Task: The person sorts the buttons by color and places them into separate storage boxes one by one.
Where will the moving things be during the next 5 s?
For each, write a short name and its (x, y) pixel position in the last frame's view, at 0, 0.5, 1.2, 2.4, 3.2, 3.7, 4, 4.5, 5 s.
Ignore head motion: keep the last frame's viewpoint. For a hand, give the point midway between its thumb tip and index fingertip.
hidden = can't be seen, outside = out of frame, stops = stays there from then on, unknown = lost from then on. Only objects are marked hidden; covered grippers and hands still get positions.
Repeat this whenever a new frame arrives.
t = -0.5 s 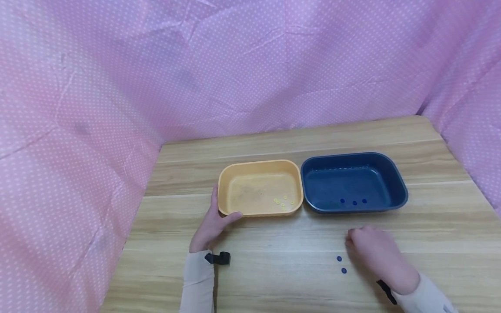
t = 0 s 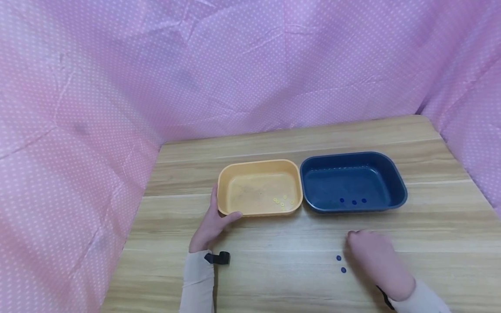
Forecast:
dark blue button: hidden hidden (345, 235) (358, 195) (373, 185) (358, 196) stops
right hand: (355, 252) (353, 251) (350, 243) (362, 197) (378, 190) (382, 187) (377, 191) (339, 254) (339, 262)

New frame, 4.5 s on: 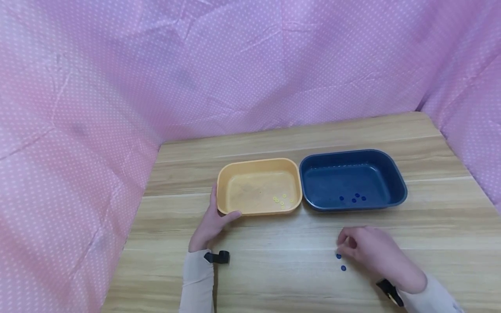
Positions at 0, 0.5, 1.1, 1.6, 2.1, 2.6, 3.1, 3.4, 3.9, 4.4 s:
dark blue button: (338, 256) (338, 256) hidden hidden (337, 235) (349, 206) (365, 188) (367, 185) (358, 198) hidden
right hand: (339, 253) (339, 261) (343, 261) (343, 253) (340, 239) (353, 208) (369, 192) (373, 191) (378, 187) unknown

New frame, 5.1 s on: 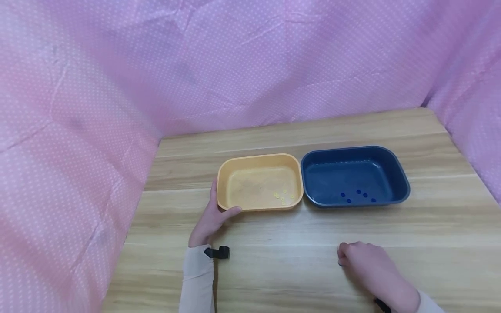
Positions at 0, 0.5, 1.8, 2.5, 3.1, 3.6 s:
dark blue button: hidden hidden hidden (357, 202) (383, 186) (391, 181)

